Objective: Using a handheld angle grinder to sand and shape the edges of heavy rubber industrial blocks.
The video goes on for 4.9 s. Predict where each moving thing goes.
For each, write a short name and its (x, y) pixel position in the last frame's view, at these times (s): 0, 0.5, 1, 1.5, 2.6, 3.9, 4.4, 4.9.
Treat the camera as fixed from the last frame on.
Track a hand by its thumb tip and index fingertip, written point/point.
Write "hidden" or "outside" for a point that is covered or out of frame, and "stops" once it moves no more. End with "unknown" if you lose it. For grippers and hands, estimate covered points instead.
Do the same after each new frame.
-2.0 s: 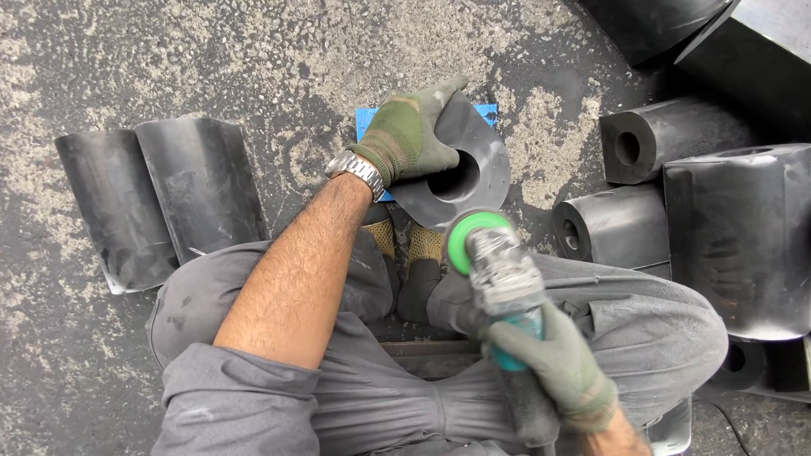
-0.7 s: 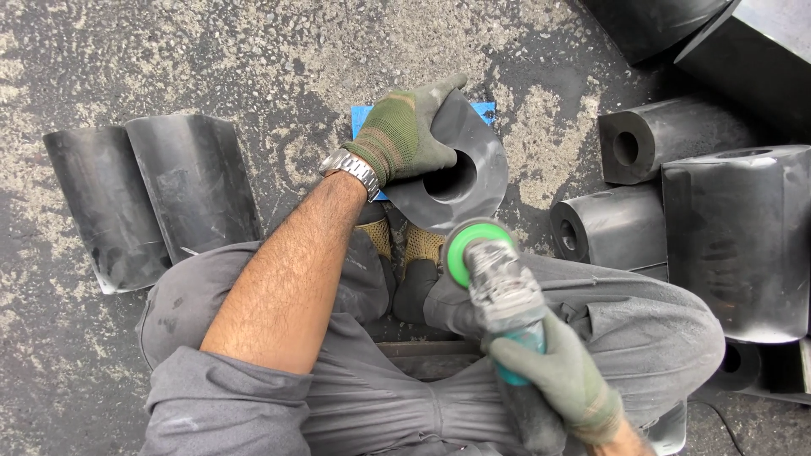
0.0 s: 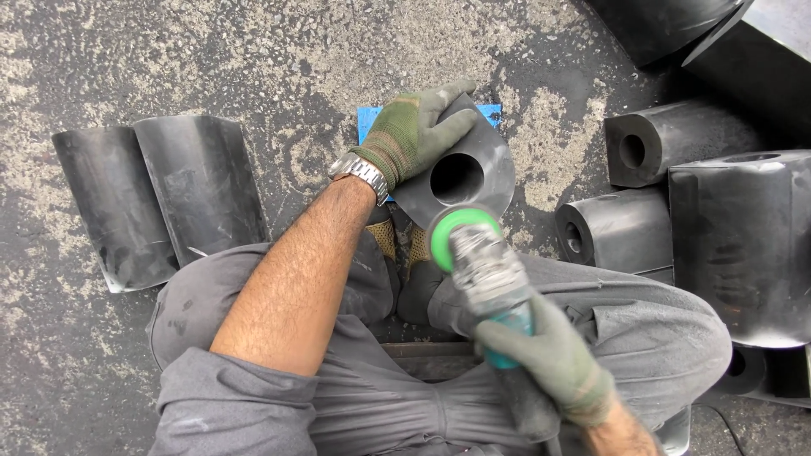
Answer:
teal angle grinder with green disc: (498, 304) (496, 299) (471, 314) (497, 309) (471, 290) (473, 327) (498, 314) (512, 315)
black D-shaped rubber block with bore: (456, 175) (455, 174) (455, 177) (454, 178) (461, 179) (435, 175) stops
left hand: (471, 117)/(468, 79) (469, 114)/(470, 82) (466, 108)/(470, 85) (467, 108)/(471, 84) (478, 111)/(477, 102) (448, 91)/(424, 111) (446, 92)/(428, 103) (448, 86)/(432, 99)
right hand: (482, 333)/(477, 303) (482, 328)/(477, 299) (463, 344)/(462, 310) (488, 334)/(488, 303) (457, 318)/(460, 286) (460, 350)/(458, 317) (484, 332)/(480, 309) (498, 337)/(495, 315)

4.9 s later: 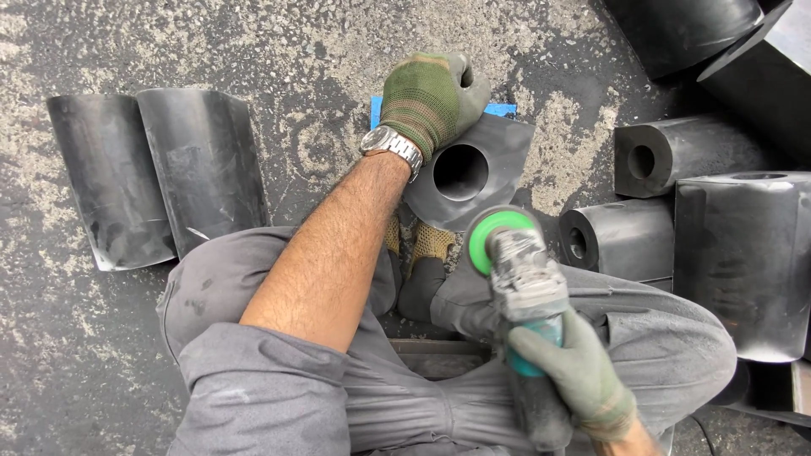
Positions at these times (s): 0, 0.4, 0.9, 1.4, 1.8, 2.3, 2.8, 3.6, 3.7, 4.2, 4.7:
teal angle grinder with green disc: (531, 314) (540, 302) (516, 339) (543, 354) (528, 311) (529, 303) (541, 274) (535, 298) (544, 259) (552, 254) (550, 243)
left hand: (483, 79)/(464, 91) (485, 83)/(464, 94) (485, 78)/(464, 90) (492, 79)/(466, 92) (487, 70)/(469, 89) (485, 71)/(468, 87) (487, 72)/(468, 88) (488, 73)/(466, 94) (487, 69)/(467, 94) (485, 68)/(464, 95) (483, 55)/(465, 91)
right hand: (518, 335)/(512, 313) (523, 330)/(513, 307) (506, 367)/(497, 338) (527, 380)/(521, 349) (512, 331)/(511, 307) (508, 324)/(509, 302) (524, 296)/(516, 278) (519, 313)/(514, 290) (529, 285)/(521, 267) (536, 280)/(525, 265) (533, 263)/(521, 253)

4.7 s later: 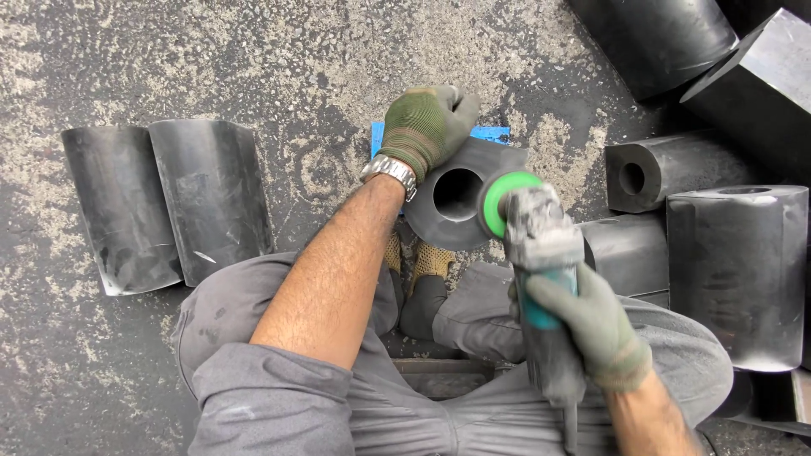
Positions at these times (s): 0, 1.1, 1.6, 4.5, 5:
teal angle grinder with green disc: (546, 266) (623, 302) (665, 326) hidden hidden
black D-shaped rubber block with bore: (461, 191) (480, 196) (479, 182) (86, 147) (90, 158)
left hand: (474, 92)/(459, 124) (517, 135)/(489, 130) (497, 271)/(519, 267) outside outside
right hand: (530, 286)/(519, 276) (623, 315)/(591, 302) (698, 330)/(649, 304) unknown

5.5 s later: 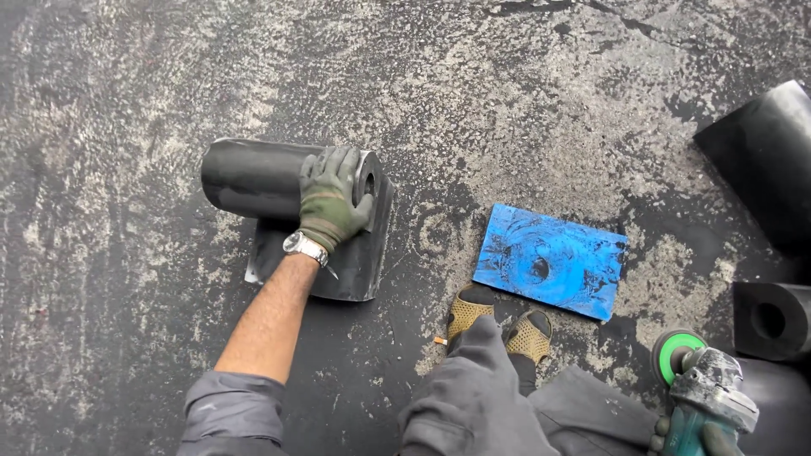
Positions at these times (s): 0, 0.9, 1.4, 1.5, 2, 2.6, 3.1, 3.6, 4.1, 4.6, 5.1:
teal angle grinder with green disc: hidden (692, 431) (692, 429) (701, 438) outside outside outside outside outside outside outside
black D-shaped rubber block with bore: (289, 181) (311, 176) stops
black D-shaped rubber block with bore: outside outside outside outside outside outside outside outside (730, 313) (619, 286) (615, 293)
left hand: (368, 190)/(349, 147) (376, 268)/(358, 245) (374, 216)/(379, 212) (383, 215)/(390, 212) (600, 232)/(594, 223) outside outside/(773, 390) outside/(757, 388) (782, 336)/(720, 287) (664, 314)/(607, 296) (552, 298)/(564, 277)

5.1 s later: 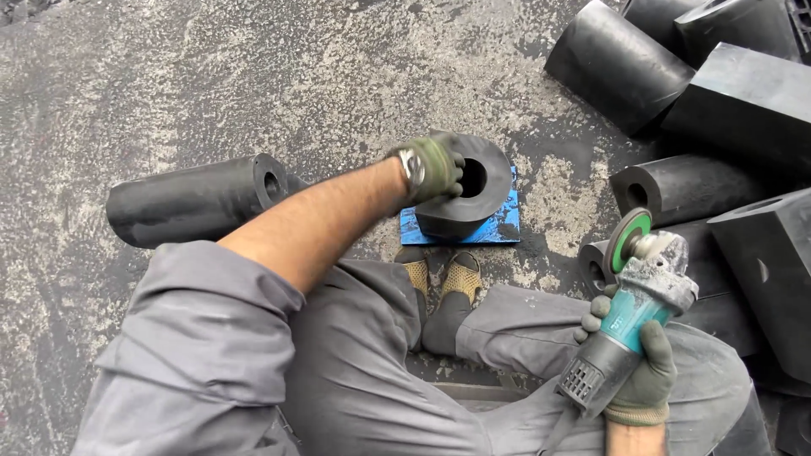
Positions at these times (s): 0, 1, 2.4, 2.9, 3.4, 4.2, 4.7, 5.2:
teal angle grinder with green disc: (639, 304) (601, 309) (488, 331) (483, 335) (482, 329) (520, 303) (528, 306) (531, 321)
black D-shaped rubber block with bore: (461, 185) (466, 183) (444, 181) (437, 183) (434, 186) (432, 191) (433, 192) (442, 188)
left hand: (430, 214)/(435, 192) (509, 242)/(469, 207) (415, 210)/(415, 180) (413, 210)/(415, 181) (412, 212)/(415, 182) (416, 215)/(415, 186) stops
right hand: (653, 326)/(608, 292) (607, 333)/(575, 315) (487, 356)/(488, 327) (486, 360)/(488, 328) (484, 354)/(485, 325) (507, 325)/(500, 319) (514, 327)/(510, 315) (517, 344)/(512, 326)

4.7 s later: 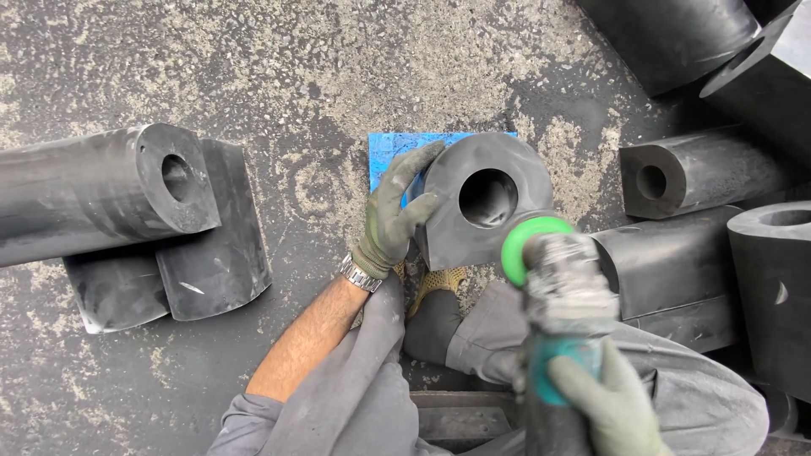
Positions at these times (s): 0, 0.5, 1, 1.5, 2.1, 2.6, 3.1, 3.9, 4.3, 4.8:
teal angle grinder with green disc: (566, 329) (567, 347) (546, 359) (622, 362) (551, 351) (594, 348) (599, 350) (517, 336) (521, 327) (519, 321)
left hand: (432, 198)/(432, 147) (436, 198)/(434, 144) (432, 196)/(432, 142) (434, 187)/(432, 141) (440, 184)/(440, 147) (444, 186)/(443, 148) (447, 186)/(446, 148) (444, 186)/(446, 148) (428, 174)/(442, 152) (423, 175)/(440, 154)
right hand: (554, 364)/(536, 329) (555, 384)/(537, 342) (540, 399)/(529, 351) (617, 397)/(585, 358) (539, 392)/(534, 343) (573, 383)/(561, 341) (580, 391)/(563, 350) (516, 382)/(517, 324) (516, 362)/(514, 317) (513, 359)/(512, 315)

